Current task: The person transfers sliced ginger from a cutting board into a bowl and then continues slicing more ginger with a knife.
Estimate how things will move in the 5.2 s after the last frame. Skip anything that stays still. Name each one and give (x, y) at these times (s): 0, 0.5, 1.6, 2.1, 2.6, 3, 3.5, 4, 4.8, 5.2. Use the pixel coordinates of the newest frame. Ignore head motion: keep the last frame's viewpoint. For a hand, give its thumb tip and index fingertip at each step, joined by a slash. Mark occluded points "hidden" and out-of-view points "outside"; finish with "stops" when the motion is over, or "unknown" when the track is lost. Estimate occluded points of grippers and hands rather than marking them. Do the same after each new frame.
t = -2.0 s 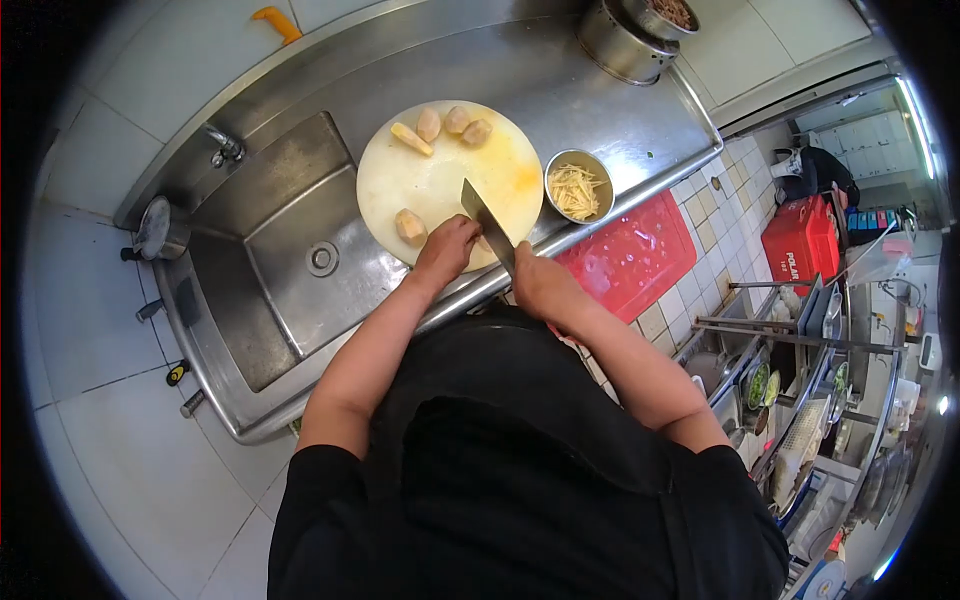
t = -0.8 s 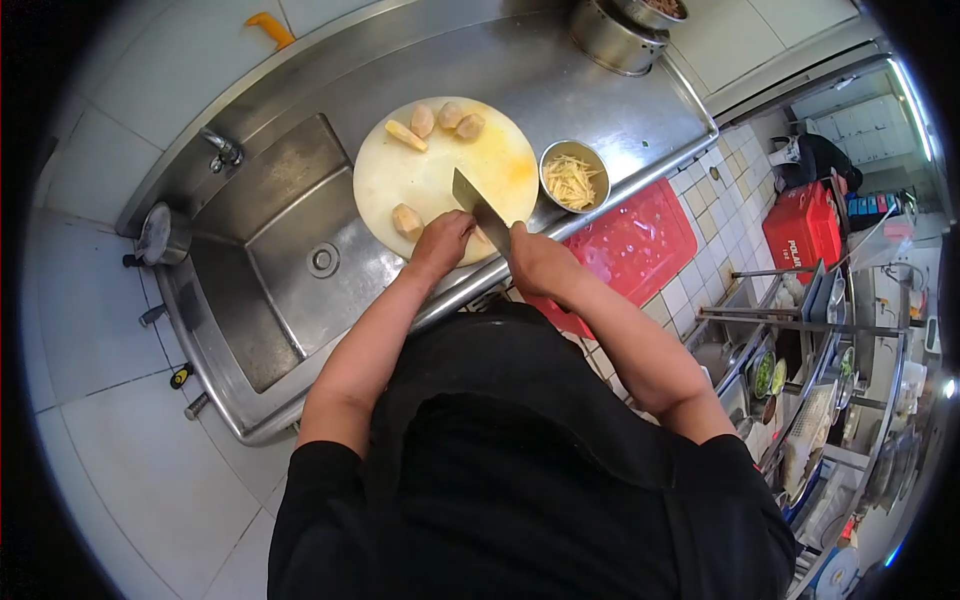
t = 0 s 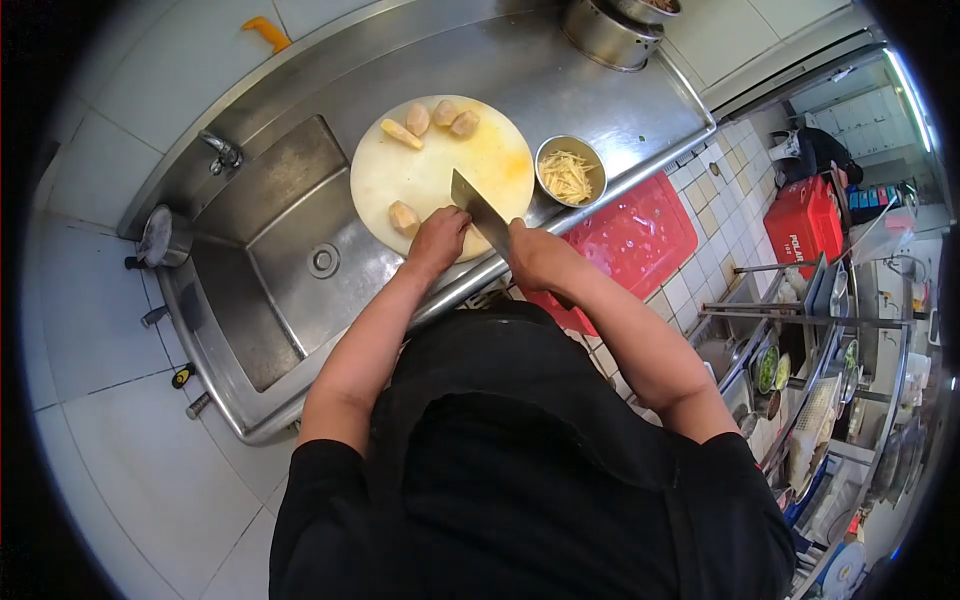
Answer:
steel cleaver: (482, 214) (484, 220) (498, 248) (546, 220) (513, 239) (635, 202) (615, 210) (642, 205) (505, 215) (505, 231)
bunch of sliced ginger: (475, 232) (475, 234) hidden (478, 221) (535, 189) (573, 169) hidden hidden hidden hidden
peeled ginger chunk: (403, 219) (403, 219) (403, 219) (403, 219) (403, 219) (403, 219) (403, 219) (403, 219) (479, 225) (474, 228)
left hand: (469, 227)/(469, 222) (469, 227)/(470, 221) (490, 229)/(469, 232) (465, 212)/(456, 207) (493, 200)/(480, 178) (574, 151)/(576, 153) (522, 141)/(519, 134) (550, 169)/(549, 156) (481, 239)/(461, 215) (478, 241)/(459, 218)
right hand: (523, 253)/(524, 240) (526, 259)/(526, 249) (538, 272)/(541, 252) (576, 258)/(582, 262) (532, 257)/(534, 269) (648, 238)/(645, 252) (633, 246)/(631, 260) (654, 242)/(650, 250) (552, 266)/(548, 251) (558, 287)/(556, 272)

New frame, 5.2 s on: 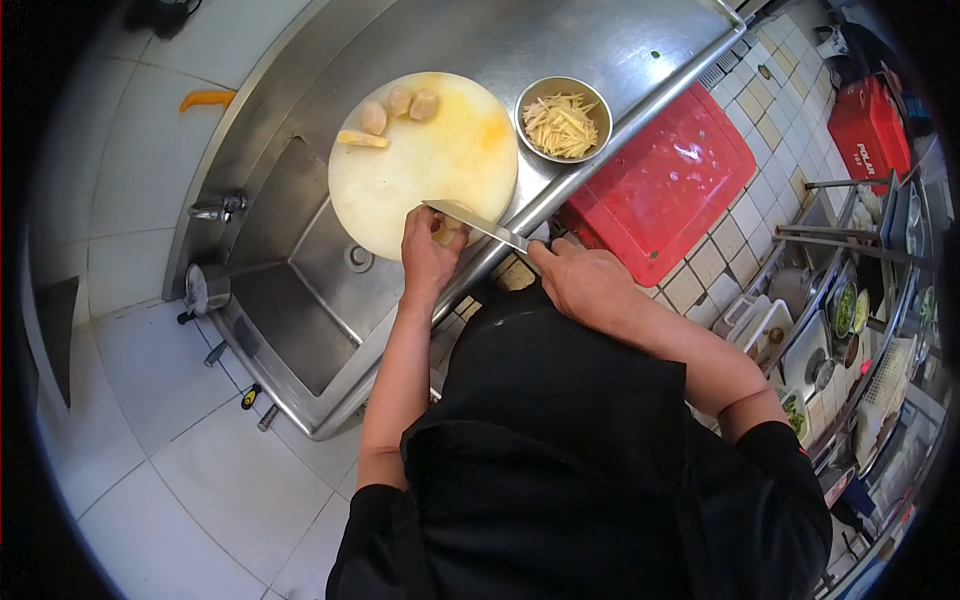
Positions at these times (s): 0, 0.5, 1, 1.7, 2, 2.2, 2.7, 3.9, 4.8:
steel cleaver: (475, 223) (453, 205) (455, 208) (448, 206) (441, 195) (452, 205) (462, 216) (455, 210) (459, 199)
right hand: (550, 275)/(546, 257) (524, 253)/(520, 238) (530, 258)/(526, 243) (518, 253)/(514, 241) (509, 239)/(504, 229) (526, 256)/(522, 239) (534, 268)/(532, 251) (528, 262)/(524, 247) (527, 255)/(526, 239)

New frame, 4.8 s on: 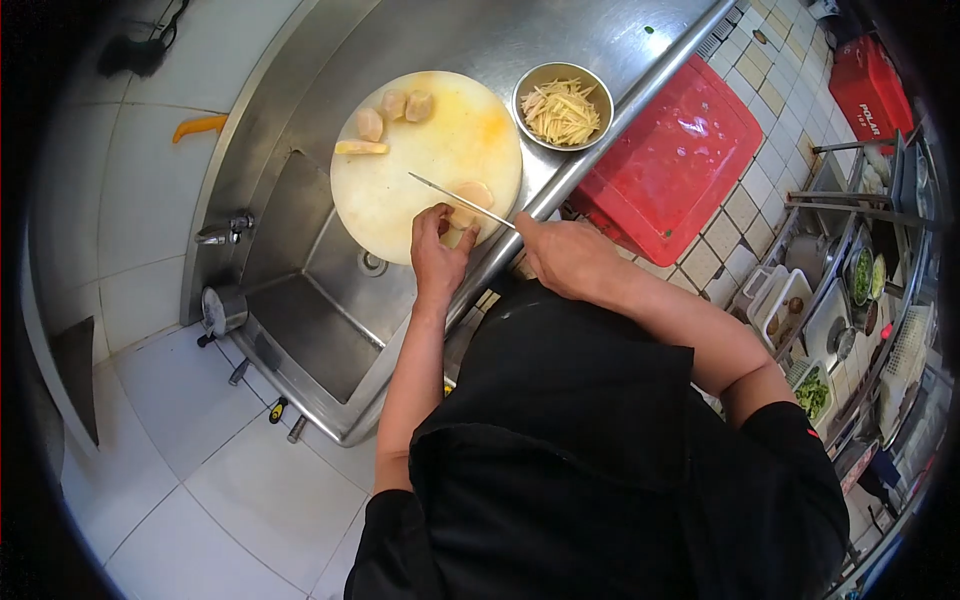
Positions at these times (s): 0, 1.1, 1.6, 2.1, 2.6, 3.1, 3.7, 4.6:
right hand: (538, 250)/(536, 233) (521, 239)/(521, 226) (543, 259)/(544, 243) (512, 240)/(510, 226) (543, 260)/(540, 243) (512, 237)/(512, 223) (538, 259)/(539, 240) (535, 255)/(538, 238)

